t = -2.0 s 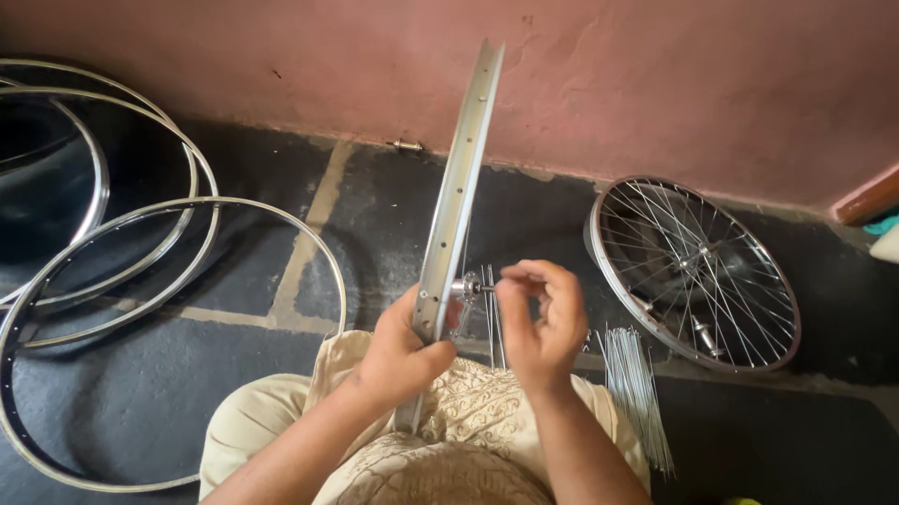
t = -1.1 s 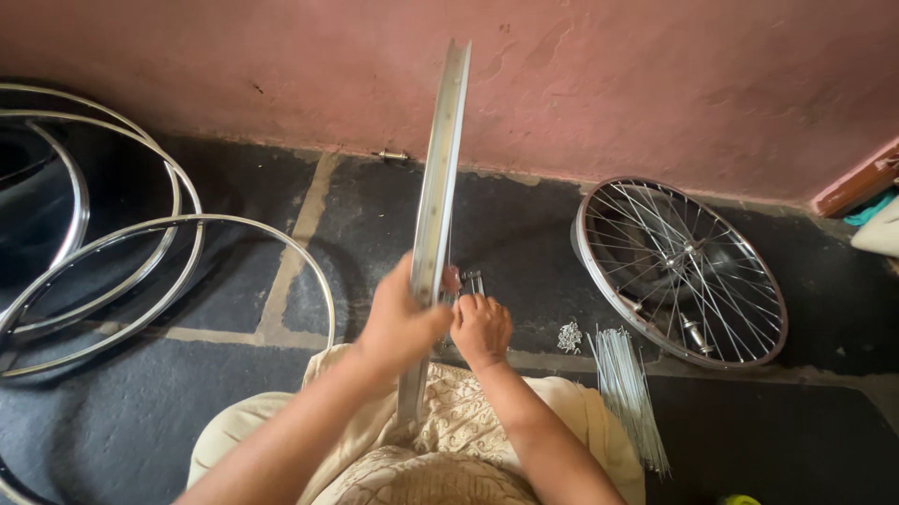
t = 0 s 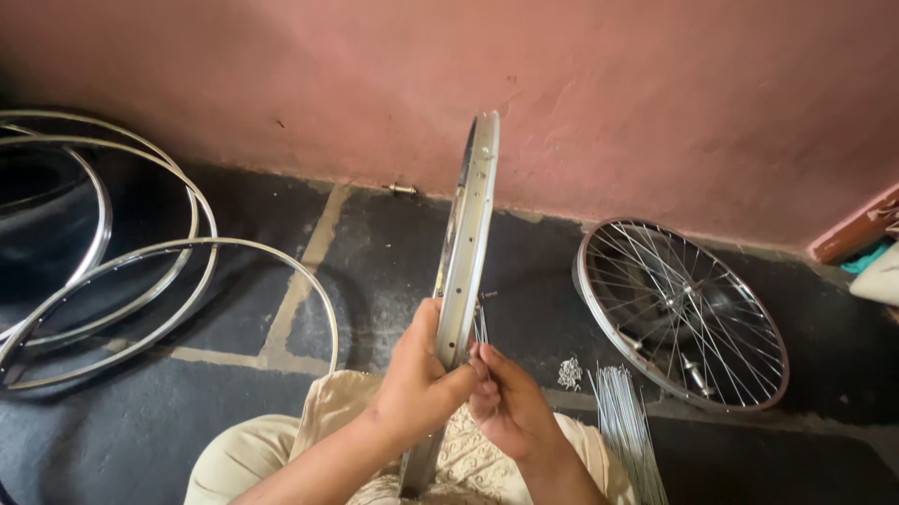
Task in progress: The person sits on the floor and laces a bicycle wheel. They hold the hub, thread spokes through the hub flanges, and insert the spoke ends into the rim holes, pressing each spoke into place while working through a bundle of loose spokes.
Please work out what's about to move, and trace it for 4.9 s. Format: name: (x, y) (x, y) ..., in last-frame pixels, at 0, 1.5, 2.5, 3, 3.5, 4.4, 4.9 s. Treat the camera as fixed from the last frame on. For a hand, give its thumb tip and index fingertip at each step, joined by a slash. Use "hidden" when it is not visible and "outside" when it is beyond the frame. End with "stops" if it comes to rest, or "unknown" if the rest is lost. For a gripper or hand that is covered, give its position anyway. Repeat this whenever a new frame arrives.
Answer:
silver bicycle rim: (462, 281) (464, 280) (445, 274) (420, 270) (427, 259) (451, 274) (452, 275)
chrome wheel hub: hidden (442, 295) (463, 299) (457, 280) (450, 277) (423, 291) (421, 290)
thin steel spoke: (476, 337) hidden hidden (439, 312) hidden hidden hidden
left hand: (472, 359)/(459, 319) (464, 372)/(448, 357) (432, 409)/(444, 358) (408, 396)/(417, 357) (419, 389)/(428, 341) (456, 373)/(454, 333) (464, 371)/(455, 329)
right hand: (488, 349)/(479, 353) (463, 322)/(451, 327) (485, 351)/(484, 350) (589, 406)/(593, 404) (588, 368)/(592, 367) (442, 350)/(440, 340) (443, 359)/(439, 342)

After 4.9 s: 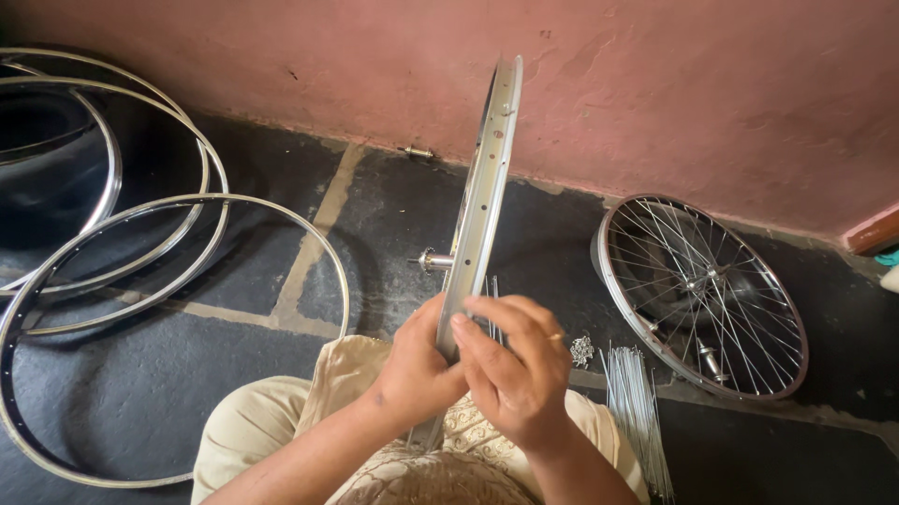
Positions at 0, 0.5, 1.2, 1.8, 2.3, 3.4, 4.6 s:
chrome wheel hub: (440, 260) (438, 260) (440, 262) (442, 263) (441, 264) (474, 276) hidden
thin steel spoke: (487, 295) (487, 295) hidden hidden hidden (486, 288) (501, 349)
small metal spoke nipple: (458, 316) (459, 324) (453, 338) (462, 338) (454, 338) (438, 339) hidden
left hand: (481, 345)/(474, 302) (475, 350)/(472, 303) (478, 361)/(477, 320) (478, 361)/(475, 324) (477, 365)/(475, 329) (445, 375)/(453, 343) (471, 333)/(477, 287)
right hand: (462, 333)/(460, 316) (455, 331)/(484, 310) (455, 346)/(500, 312) (461, 341)/(496, 322) (450, 346)/(460, 332) (467, 292)/(479, 303) (497, 319)/(476, 314)

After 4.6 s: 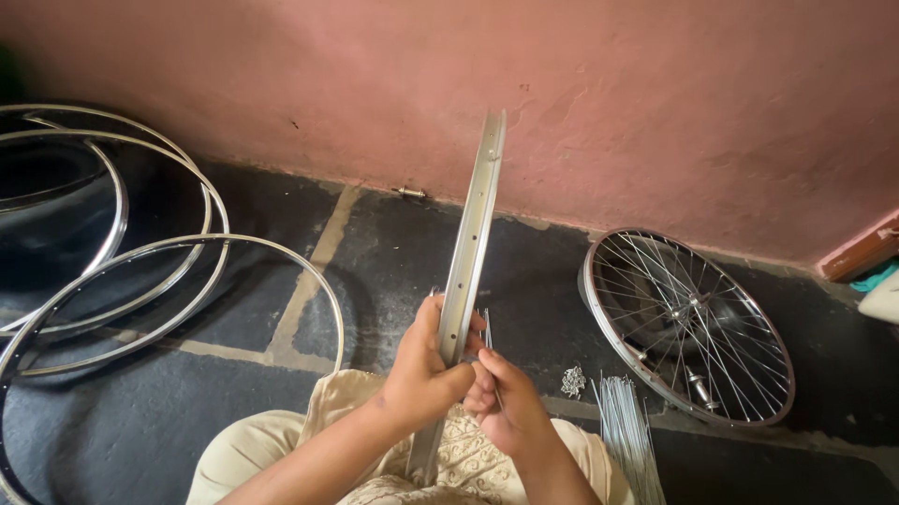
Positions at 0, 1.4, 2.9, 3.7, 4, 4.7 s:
silver bicycle rim: (464, 281) (478, 286) (486, 283) (489, 271) (484, 263) (468, 280)
left hand: (461, 363)/(465, 318) (473, 384)/(453, 364) (463, 389)/(458, 370) (460, 393)/(467, 362) (460, 381)/(465, 348) (470, 369)/(463, 339)
right hand: (487, 350)/(467, 346) (467, 328)/(455, 331) (539, 374)/(549, 374) (575, 377)/(572, 389) (551, 369)/(555, 365) (469, 363)/(471, 347)

